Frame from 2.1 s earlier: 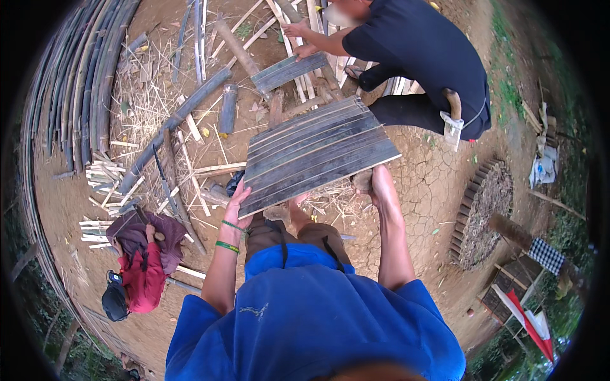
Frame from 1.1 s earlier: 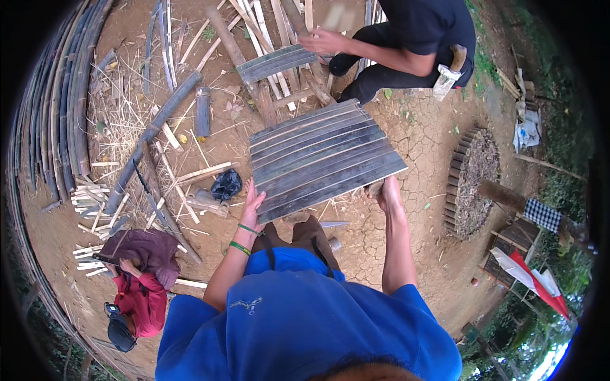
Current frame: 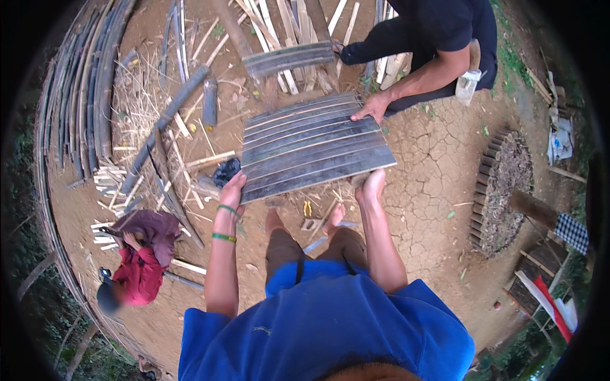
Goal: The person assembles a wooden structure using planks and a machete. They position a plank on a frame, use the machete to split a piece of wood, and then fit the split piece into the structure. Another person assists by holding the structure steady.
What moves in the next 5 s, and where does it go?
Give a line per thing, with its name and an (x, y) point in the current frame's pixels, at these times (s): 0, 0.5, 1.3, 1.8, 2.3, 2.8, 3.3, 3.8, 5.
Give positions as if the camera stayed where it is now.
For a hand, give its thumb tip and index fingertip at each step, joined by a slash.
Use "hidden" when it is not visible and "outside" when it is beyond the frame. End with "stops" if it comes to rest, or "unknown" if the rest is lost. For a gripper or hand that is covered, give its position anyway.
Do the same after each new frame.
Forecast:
wooden chair frame with bamboo slats: (313, 145) (327, 133) (321, 147) (316, 146) (315, 146) (313, 137) (302, 130) (292, 122) (301, 121)
left hand: (244, 176)/(248, 169) (263, 165)/(264, 161) (275, 172)/(268, 169) (275, 169)/(270, 168) (280, 172)/(278, 172) (279, 159)/(273, 161) (288, 158)/(279, 160) (279, 150)/(274, 151) (270, 143)/(266, 146)
right hand: (379, 158)/(367, 152) (389, 140)/(376, 137) (369, 167)/(362, 163) (358, 167)/(350, 166) (357, 168)/(352, 167) (331, 129)/(340, 121) (292, 69)/(303, 55) (286, 59)/(296, 49) (345, 118)/(361, 125)

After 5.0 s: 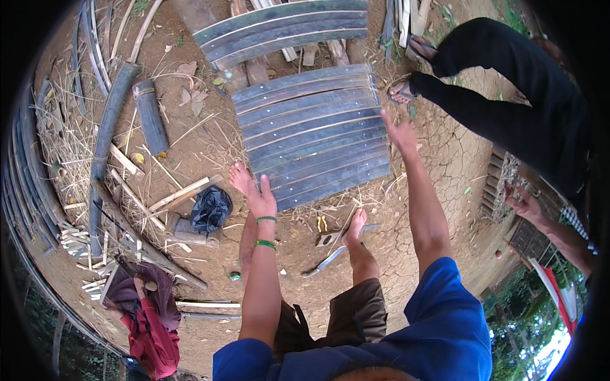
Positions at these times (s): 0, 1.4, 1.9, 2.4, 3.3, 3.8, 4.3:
wooden chair frame with bamboo slats: (313, 133) (330, 121) (326, 119) (332, 114) (325, 116) (340, 119) (340, 119)
left hand: (262, 177)/(256, 178) (283, 15)/outside (278, 15)/(274, 1) (283, 15)/outside (275, 146)/(242, 132) (190, 277)/(182, 271) (179, 297)/(180, 293)
right hand: (379, 115)/(398, 121) (347, 163)/(356, 165) (349, 153)/(359, 156) (357, 147)/(365, 149) (349, 160)/(346, 164) (344, 230)/(342, 231) (338, 286)/(336, 284)

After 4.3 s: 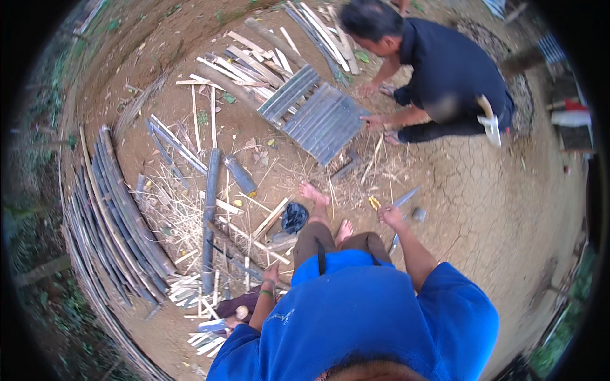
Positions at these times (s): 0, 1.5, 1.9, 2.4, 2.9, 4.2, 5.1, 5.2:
wooden chair frame with bamboo slats: (326, 122) (326, 122) (326, 122) (322, 117) (308, 98) (310, 96) (319, 107) (320, 109)
left hand: (276, 262)/(278, 267) (241, 217)/(236, 219) (211, 103)/(204, 109) (232, 86)/(224, 87) (235, 78)/(223, 77) (231, 80)/(219, 83) (232, 97)/(219, 100) (245, 115)/(234, 115)
right hand: (379, 210)/(380, 212) (380, 217)/(380, 220) (326, 178)/(335, 189) (326, 160)/(334, 175) (328, 151)/(336, 168) (325, 148)/(326, 161) (321, 145)/(319, 154) (322, 144)/(319, 152)

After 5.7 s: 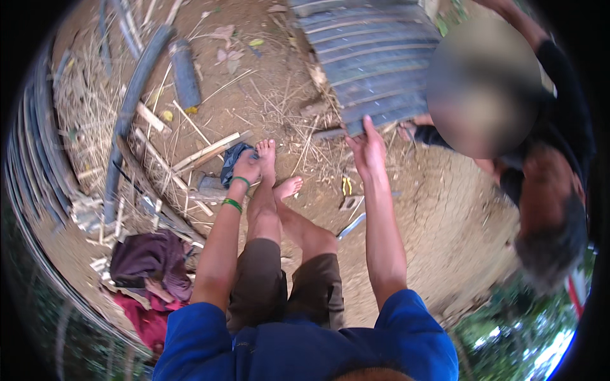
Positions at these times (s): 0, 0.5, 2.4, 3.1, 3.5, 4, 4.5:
wooden chair frame with bamboo slats: (374, 62) (371, 58) (345, 27) (361, 32) (380, 41) (391, 41) (378, 33)
left hand: (264, 158)/(253, 153) (370, 149)/(362, 106) (309, 64)/(301, 54) (300, 53)/(299, 46) (320, 70)/(302, 55) (318, 69)/(299, 53) (302, 57)/(290, 44)
right hand: (368, 117)/(356, 116) (385, 125)/(350, 108) (381, 117)/(378, 103) (373, 118)/(375, 103) (389, 105)/(381, 93) (387, 105)/(391, 92) (384, 100)/(382, 91)

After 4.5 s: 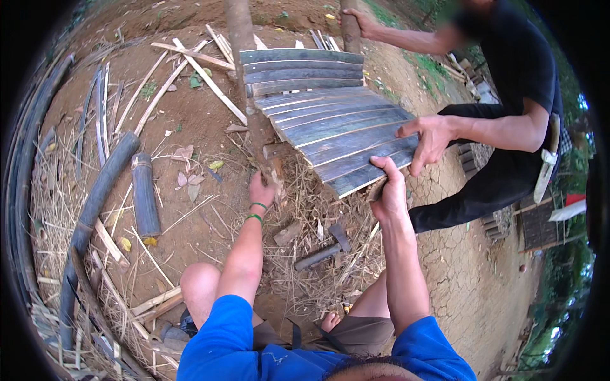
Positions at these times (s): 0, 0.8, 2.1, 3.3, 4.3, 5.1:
wooden chair frame with bamboo slats: (343, 131) (344, 140) (349, 143) (329, 162) (331, 156) (308, 171)
left hand: (277, 179)/(263, 167) (277, 66)/(240, 57) (279, 68)/(244, 58) (264, 68)/(243, 66) (272, 182)/(268, 184) (244, 194)/(242, 197)
right hand: (379, 160)/(373, 158) (380, 168)/(371, 168) (378, 170)/(368, 171) (347, 198)/(344, 197) (353, 178)/(348, 175) (312, 202)/(300, 197)

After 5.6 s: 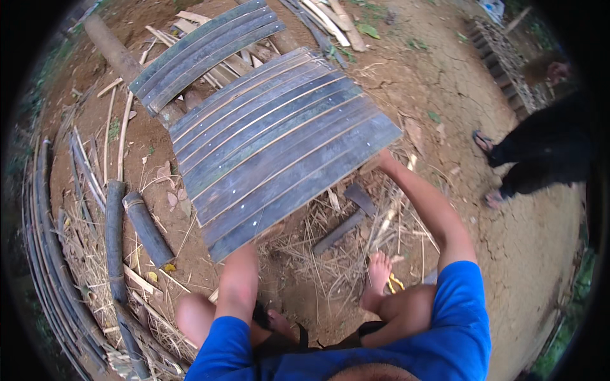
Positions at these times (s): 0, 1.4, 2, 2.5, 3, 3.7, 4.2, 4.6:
wooden chair frame with bamboo slats: (276, 143) (238, 163) (239, 166) (251, 151) (226, 154) (250, 154) (267, 151) (263, 153)
left hand: (229, 201)/(231, 203) (152, 203)/(156, 205) (163, 190)/(160, 184) (163, 180)/(155, 178) (149, 187)/(145, 182) (165, 179)/(163, 176) (180, 178)/(175, 174) (185, 184)/(183, 178)
right hand: (350, 158)/(357, 145) (324, 128)/(323, 130) (313, 124)/(315, 128) (341, 96)/(330, 112) (336, 142)/(327, 135) (320, 152)/(321, 142) (324, 153)/(327, 145) (320, 155)/(322, 150)

